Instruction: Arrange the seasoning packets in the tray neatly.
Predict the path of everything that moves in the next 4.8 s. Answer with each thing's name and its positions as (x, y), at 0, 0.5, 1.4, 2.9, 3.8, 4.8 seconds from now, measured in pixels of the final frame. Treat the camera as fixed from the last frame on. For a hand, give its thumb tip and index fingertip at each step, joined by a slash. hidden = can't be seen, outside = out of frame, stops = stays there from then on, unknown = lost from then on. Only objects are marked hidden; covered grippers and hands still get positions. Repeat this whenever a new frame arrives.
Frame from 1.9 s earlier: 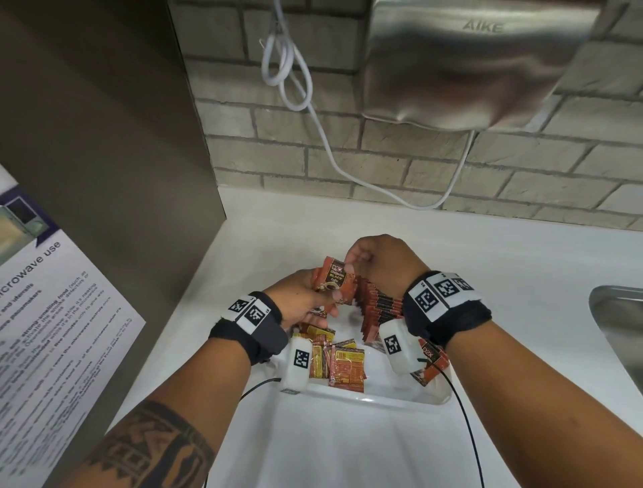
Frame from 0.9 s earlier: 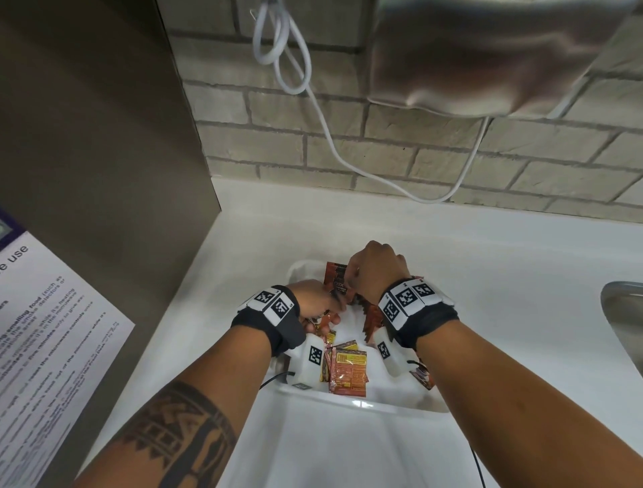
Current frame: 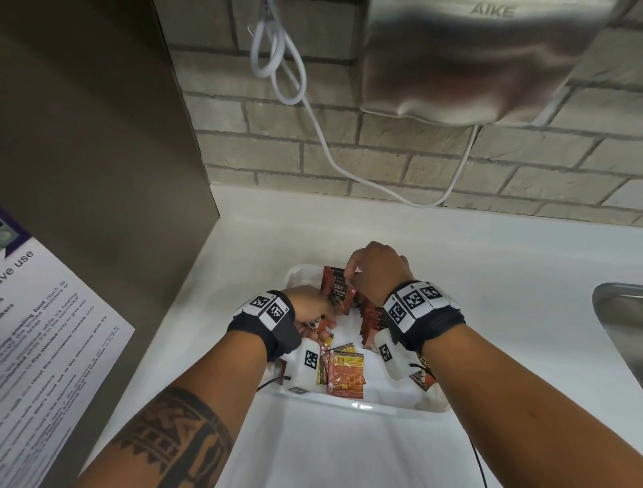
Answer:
small bunch of orange seasoning packets: (320, 327) (322, 325) (322, 325) (322, 323) (313, 303) hidden
orange and black seasoning packet: hidden hidden hidden hidden (343, 273) (336, 289)
right hand: (358, 276)/(346, 282) (356, 276)/(350, 279) (352, 272)/(347, 274) (354, 273)/(348, 273) (361, 257)/(356, 261) (347, 279)/(344, 279)

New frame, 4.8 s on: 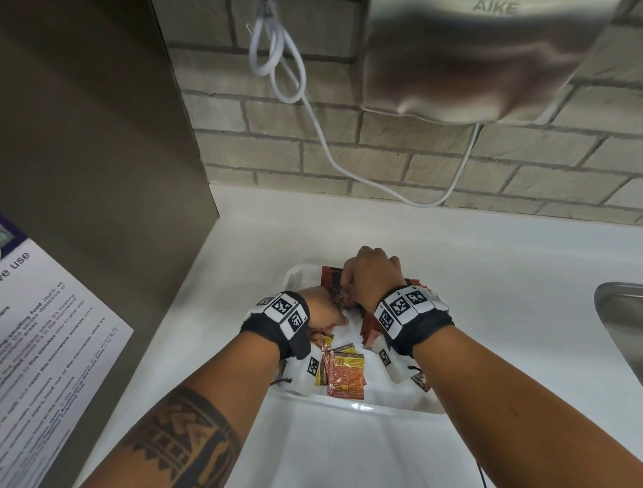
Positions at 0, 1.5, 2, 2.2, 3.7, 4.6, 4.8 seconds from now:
bunch of orange and yellow seasoning packets: (346, 373) (346, 373) (346, 373) (346, 373) (340, 366) (311, 360) (311, 360)
left hand: (345, 319)/(333, 323) (341, 314)/(316, 321) (346, 320)/(338, 313) (345, 314)/(334, 318) (333, 350)/(337, 343) (292, 340)/(304, 341) (289, 342)/(302, 339)
right hand: (348, 279)/(344, 279) (349, 275)/(345, 280) (348, 285)/(342, 291) (349, 286)/(343, 292) (350, 370)/(357, 339) (309, 369)/(317, 358) (314, 368)/(320, 352)

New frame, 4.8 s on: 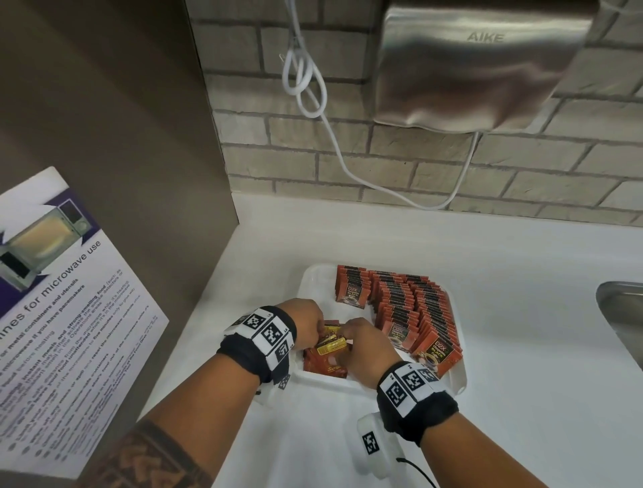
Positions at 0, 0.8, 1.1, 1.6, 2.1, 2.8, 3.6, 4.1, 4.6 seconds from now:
bunch of orange and yellow seasoning packets: (330, 351) (330, 349) (352, 297) (377, 281) (347, 276) (339, 267) (346, 278) (346, 277) (353, 269)
left hand: (310, 331)/(321, 331) (313, 326)/(324, 332) (347, 262)/(349, 274) (381, 273)/(387, 254) (348, 265)/(356, 257) (348, 263)/(346, 249) (361, 276)/(359, 252) (359, 274)/(360, 251) (346, 246)/(361, 254)
right hand: (333, 356)/(338, 342) (333, 355)/(331, 347) (357, 301)/(351, 291) (381, 277)/(390, 261) (373, 275)/(377, 265) (380, 269)/(386, 255) (391, 254)/(391, 244) (395, 270)/(388, 240) (379, 263)/(384, 252)

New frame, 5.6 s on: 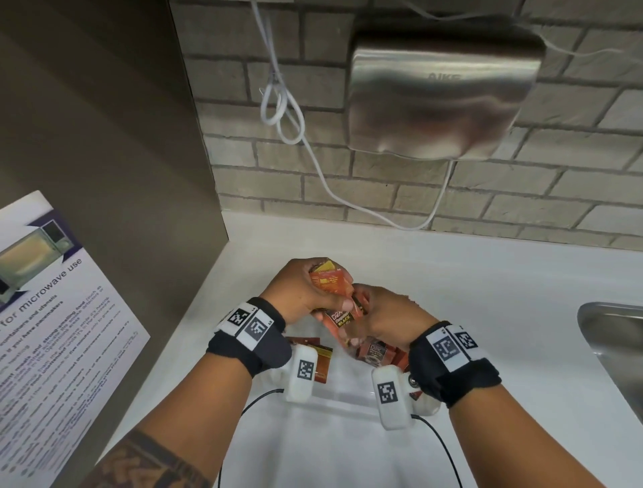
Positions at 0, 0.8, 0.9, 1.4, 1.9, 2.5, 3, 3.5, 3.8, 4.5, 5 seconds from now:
bunch of orange and yellow seasoning packets: (335, 294) (333, 291) (334, 285) (332, 286) (361, 300) (353, 288) (353, 312) (340, 289) (333, 298) (327, 297) (322, 297)
left hand: (352, 304)/(349, 282) (343, 271)/(351, 278) (348, 285)/(348, 274) (336, 282)/(327, 271) (327, 281)/(339, 271) (341, 300)/(336, 259) (362, 334)/(380, 281) (352, 301)/(329, 233) (343, 287)/(354, 271) (343, 298)/(341, 285) (345, 303)/(342, 279)
right hand: (341, 335)/(332, 311) (370, 282)/(354, 273) (373, 279)/(357, 265) (350, 291)/(351, 270) (349, 281)/(343, 277) (345, 283)/(348, 266) (335, 303)/(332, 300) (340, 290)/(334, 283) (336, 298)/(339, 283) (342, 276)/(345, 272) (346, 267)/(347, 269)

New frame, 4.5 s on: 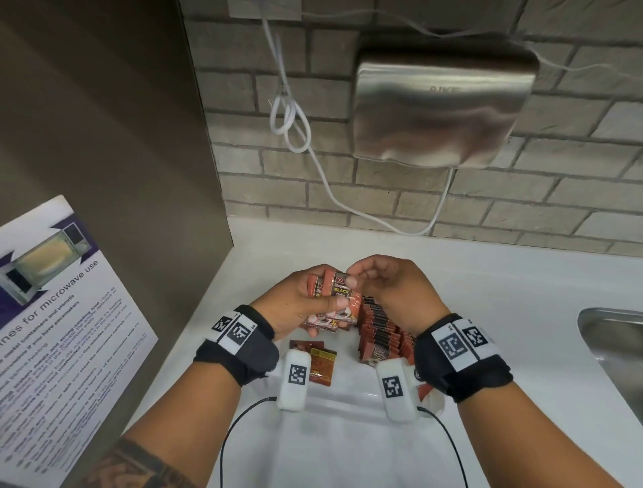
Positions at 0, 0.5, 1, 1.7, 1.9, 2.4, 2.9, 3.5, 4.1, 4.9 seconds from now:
bunch of orange and yellow seasoning packets: (333, 299) (327, 300) (307, 345) (321, 347) (321, 348) (321, 349) (324, 348) (323, 341) (324, 317) (319, 353)
orange and black seasoning packet: hidden (345, 287) (339, 309) (337, 309) (337, 308) (341, 309) (341, 310) (340, 310) hidden hidden
orange and black seasoning packet: hidden hidden hidden hidden hidden hidden hidden hidden (332, 296) (340, 313)
left hand: (348, 300)/(347, 287) (350, 305)/(347, 282) (325, 355)/(327, 332) (339, 355)/(339, 336) (341, 352)/(341, 333) (339, 356)/(342, 338) (344, 357)/(345, 339) (339, 350)/(341, 340) (345, 316)/(349, 300) (340, 354)/(340, 339)
right hand: (348, 279)/(351, 275) (351, 270)/(352, 272) (350, 294)/(344, 300) (346, 305)/(340, 310) (348, 304)/(339, 311) (354, 294)/(346, 300) (353, 309)/(349, 307) (348, 301)/(348, 307) (348, 284)/(345, 289) (348, 307)/(348, 313)

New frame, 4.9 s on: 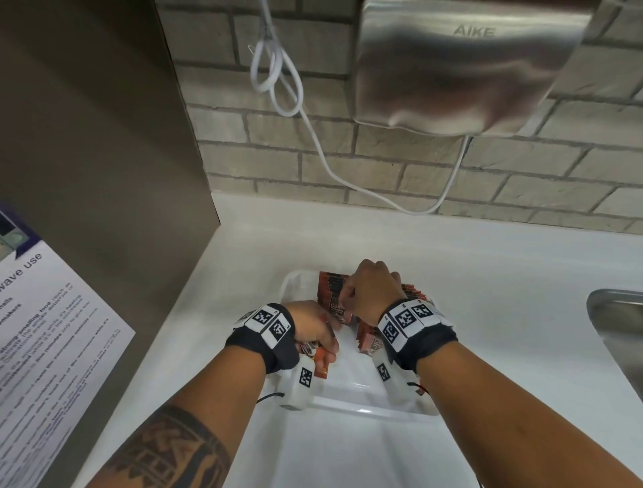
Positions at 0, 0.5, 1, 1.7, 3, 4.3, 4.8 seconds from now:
bunch of orange and yellow seasoning packets: (314, 345) (315, 343) (319, 328) (318, 316) (324, 346) (328, 306) (339, 309)
orange and black seasoning packet: hidden hidden (331, 318) (338, 305) (339, 305) hidden hidden
left hand: (337, 347)/(337, 329) (338, 344)/(338, 326) (330, 337)/(340, 313) (342, 322)/(339, 304) (339, 355)/(339, 342) (347, 311)/(346, 293) (344, 302)/(351, 295)
right hand: (346, 295)/(346, 302) (348, 292)/(342, 302) (341, 300)/(340, 303) (346, 287)/(345, 286) (349, 301)/(342, 308) (355, 279)/(353, 286) (352, 273)/(349, 277)

